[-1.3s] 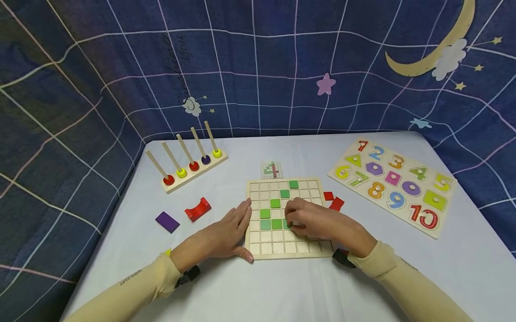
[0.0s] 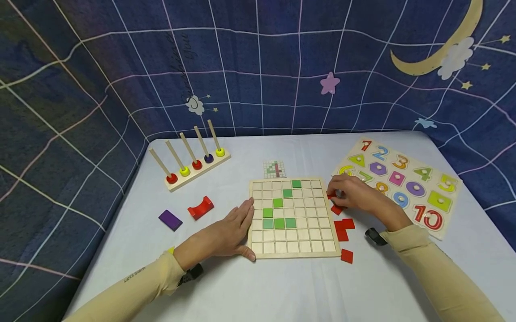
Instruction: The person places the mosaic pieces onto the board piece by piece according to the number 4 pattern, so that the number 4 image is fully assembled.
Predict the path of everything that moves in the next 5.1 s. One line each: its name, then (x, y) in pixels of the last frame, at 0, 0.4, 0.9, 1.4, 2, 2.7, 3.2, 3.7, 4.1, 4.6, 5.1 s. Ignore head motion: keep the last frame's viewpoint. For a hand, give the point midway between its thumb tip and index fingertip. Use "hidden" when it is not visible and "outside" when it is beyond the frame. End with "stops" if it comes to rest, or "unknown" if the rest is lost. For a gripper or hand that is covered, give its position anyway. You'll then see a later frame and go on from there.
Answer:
red square mosaic tile: (331, 195) (331, 194) (317, 189) (296, 191) stops
red square mosaic tile: (342, 203) (342, 203) (342, 203) (342, 203) (342, 203) (342, 203) (342, 203) (344, 202) (338, 201) (315, 200) (298, 202)
right hand: (325, 198) (324, 196) (310, 193) (290, 195) (292, 196) (294, 199) (314, 194) (335, 206) (331, 202) (307, 204) (293, 206)

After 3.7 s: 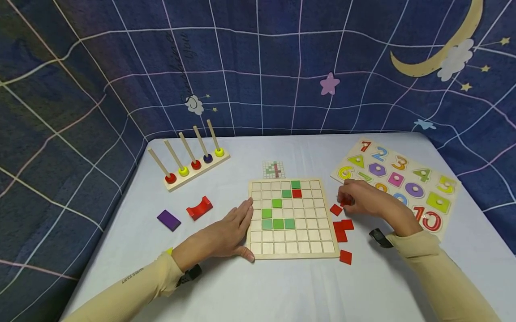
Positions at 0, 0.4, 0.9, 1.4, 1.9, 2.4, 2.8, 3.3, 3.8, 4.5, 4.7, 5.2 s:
red square mosaic tile: (343, 203) (337, 201) (314, 200) (298, 202) stops
red square mosaic tile: (335, 209) (335, 209) (335, 209) (335, 209) (335, 209) (335, 209) (335, 209) (335, 209) (336, 209) (319, 206) (309, 207) (298, 212)
right hand: (334, 207) (330, 203) (307, 205) (292, 206) (294, 209) (295, 212) (301, 210) (321, 209) (328, 214) (312, 211) (303, 212) (294, 216)

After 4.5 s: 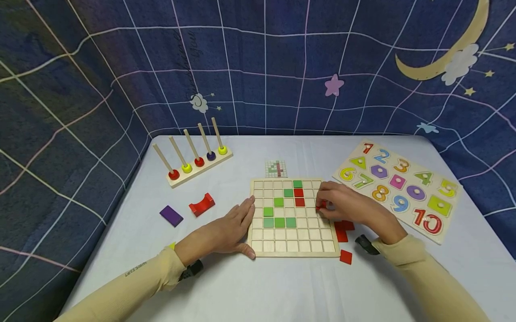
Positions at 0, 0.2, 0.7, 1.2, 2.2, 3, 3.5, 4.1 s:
red square mosaic tile: (321, 206) (311, 206) (300, 211) stops
red square mosaic tile: (339, 226) (339, 226) (339, 226) (339, 226) (339, 226) (339, 226) (342, 225) (323, 219)
right hand: (314, 210) (305, 211) (296, 215) (295, 214) (305, 217) (332, 228) (334, 229) (317, 222)

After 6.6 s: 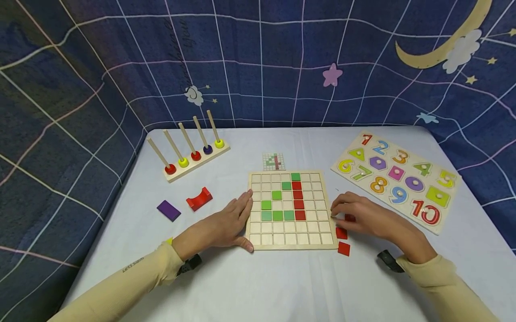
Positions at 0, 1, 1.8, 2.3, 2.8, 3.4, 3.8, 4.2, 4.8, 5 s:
red square mosaic tile: (350, 217) (345, 218) (302, 226) stops
right hand: (328, 222) (336, 224) (297, 229) (295, 230) (295, 231) (308, 231) (321, 235) (335, 239) (335, 238) (330, 237)

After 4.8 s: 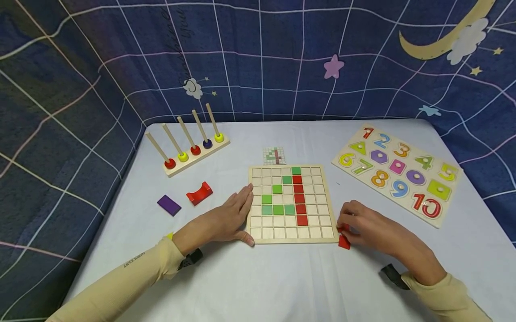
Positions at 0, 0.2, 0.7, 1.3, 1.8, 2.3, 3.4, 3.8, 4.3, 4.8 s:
red square mosaic tile: (343, 228) (336, 229) (309, 231) (302, 233) stops
red square mosaic tile: (344, 242) (344, 242) hidden hidden hidden hidden (345, 242) (338, 234) (320, 219) (311, 209)
right hand: (336, 232) (330, 232) (304, 231) (298, 236) (298, 238) (309, 232) (340, 247) (332, 238) (315, 222) (306, 213)

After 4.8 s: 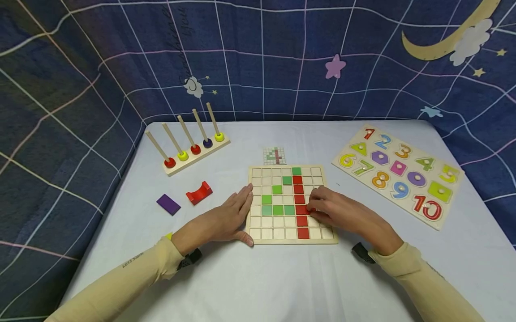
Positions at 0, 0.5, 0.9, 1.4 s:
right hand: (306, 214) (305, 214) (306, 214) (303, 200)

